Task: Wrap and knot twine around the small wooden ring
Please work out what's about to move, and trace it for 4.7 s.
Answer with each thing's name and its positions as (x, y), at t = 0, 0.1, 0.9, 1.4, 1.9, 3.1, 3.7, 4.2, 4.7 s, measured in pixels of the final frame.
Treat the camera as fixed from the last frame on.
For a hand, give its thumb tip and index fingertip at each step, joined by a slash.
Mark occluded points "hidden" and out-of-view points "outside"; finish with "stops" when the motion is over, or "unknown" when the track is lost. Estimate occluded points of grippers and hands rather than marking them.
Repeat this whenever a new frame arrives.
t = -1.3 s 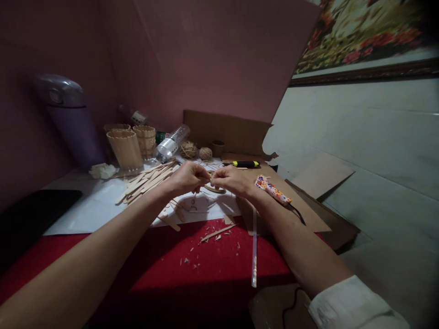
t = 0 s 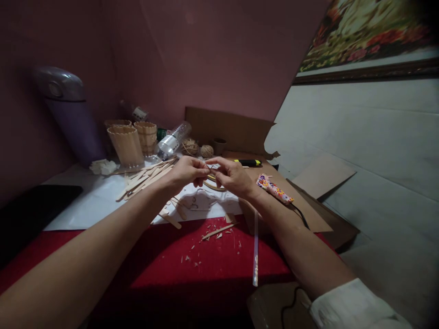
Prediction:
left hand: (212, 172)/(209, 177) (214, 172)/(209, 177) (209, 178)/(209, 178) (207, 182)/(209, 180) (213, 180)/(210, 179) (209, 169)/(207, 171) (210, 173)/(207, 176) (211, 178)/(211, 181) (210, 181)/(210, 184)
right hand: (212, 171)/(206, 167) (212, 170)/(211, 174) (213, 169)/(213, 174) (211, 172)/(212, 177) (210, 172)/(212, 177) (209, 167)/(212, 167) (215, 175)/(208, 171) (215, 179)/(214, 180) (220, 174)/(217, 175)

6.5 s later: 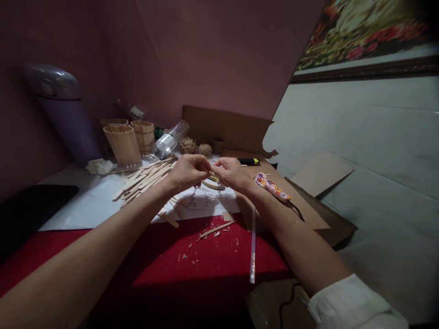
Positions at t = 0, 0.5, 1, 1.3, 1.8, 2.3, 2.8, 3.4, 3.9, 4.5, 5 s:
thin piece of jute twine: (211, 169) (207, 168) (206, 160) (206, 165) (206, 169) (205, 169) (206, 168) (208, 172) (209, 173) (210, 171) (210, 162)
left hand: (212, 174)/(211, 173) (201, 170)/(203, 175) (200, 164)/(200, 162) (206, 168)/(206, 170) (207, 170)/(203, 174) (205, 167)/(204, 172) (209, 169)/(206, 174) (210, 171)/(206, 177) (204, 175)/(208, 176) (202, 175)/(202, 181) (209, 168)/(203, 172)
right hand: (210, 166)/(213, 174) (212, 169)/(216, 168) (218, 159)/(215, 159) (206, 167)/(205, 167) (210, 170)/(208, 172) (204, 168)/(206, 170) (210, 167)/(203, 162) (212, 174)/(208, 175) (213, 175)/(209, 177) (217, 173)/(220, 174) (218, 156)/(216, 162)

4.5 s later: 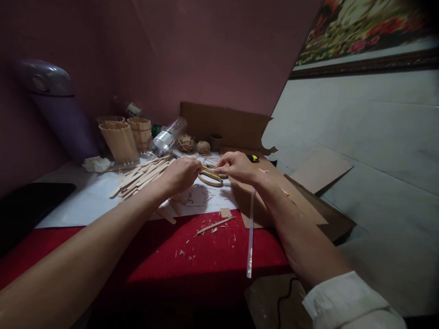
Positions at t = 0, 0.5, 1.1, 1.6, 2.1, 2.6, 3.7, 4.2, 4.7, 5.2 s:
thin piece of jute twine: (208, 168) (208, 159) (207, 166) (209, 167) (209, 166) (202, 163) (203, 165) (199, 156) (201, 161) (204, 162)
left hand: (199, 172)/(200, 179) (206, 164)/(200, 169) (209, 166)/(203, 173) (207, 171)/(209, 169) (205, 171)/(205, 176) (205, 163)/(202, 167) (204, 164)/(199, 170) (195, 157)/(192, 157) (202, 161)/(199, 163) (206, 165)/(203, 169)
right hand: (215, 170)/(218, 171) (215, 153)/(213, 159) (211, 167)/(210, 169) (210, 169)/(213, 172) (216, 165)/(217, 166) (203, 163)/(208, 164) (211, 167)/(206, 164) (203, 171)/(203, 159) (204, 164)/(199, 155) (205, 157)/(207, 163)

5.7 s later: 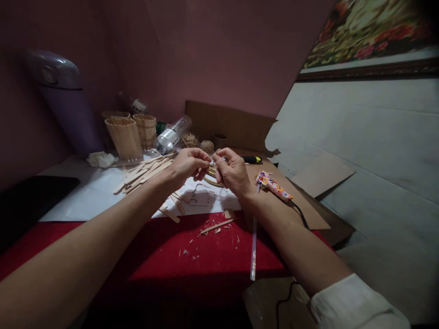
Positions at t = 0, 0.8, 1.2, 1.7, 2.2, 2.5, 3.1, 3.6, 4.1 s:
left hand: (211, 166)/(211, 162) (217, 169)/(212, 170) (216, 169)/(215, 168) (209, 168)/(208, 173) (207, 162)/(206, 164) (210, 163)/(206, 167) (200, 160)/(199, 161) (202, 160)/(200, 161) (210, 164)/(207, 166)
right hand: (212, 153)/(215, 160) (212, 154)/(216, 161) (212, 156)/(215, 164) (225, 148)/(228, 161) (207, 162)/(210, 162) (212, 165)/(210, 157) (229, 161)/(222, 157) (213, 165)/(207, 153) (209, 161)/(208, 162)

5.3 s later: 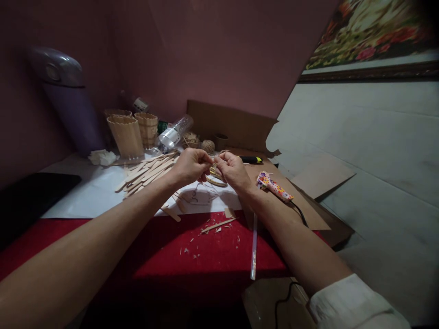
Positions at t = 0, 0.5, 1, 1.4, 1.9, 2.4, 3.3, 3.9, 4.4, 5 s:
right hand: (212, 155)/(217, 163) (210, 158)/(218, 167) (212, 157)/(217, 164) (213, 157)/(217, 164) (215, 157)/(220, 162) (220, 152)/(225, 161) (211, 157)/(213, 158) (215, 153)/(221, 160) (214, 154)/(220, 161) (229, 148)/(228, 150)

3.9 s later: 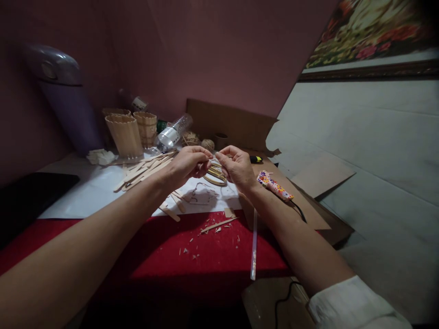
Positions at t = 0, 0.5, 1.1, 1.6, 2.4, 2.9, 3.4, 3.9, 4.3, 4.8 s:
left hand: (211, 160)/(212, 158) (212, 163)/(213, 162) (211, 163)/(208, 166) (211, 161)/(207, 163) (209, 164)/(212, 163) (209, 163)/(210, 167) (209, 159)/(206, 160) (211, 161)/(208, 161) (211, 162)/(208, 161) (214, 164)/(209, 165)
right hand: (215, 152)/(220, 159) (213, 153)/(220, 160) (228, 147)/(228, 149) (208, 158)/(213, 157) (213, 157)/(216, 163) (221, 154)/(221, 155) (221, 152)/(219, 155) (214, 157)/(215, 158) (207, 161)/(214, 161) (212, 157)/(214, 153)

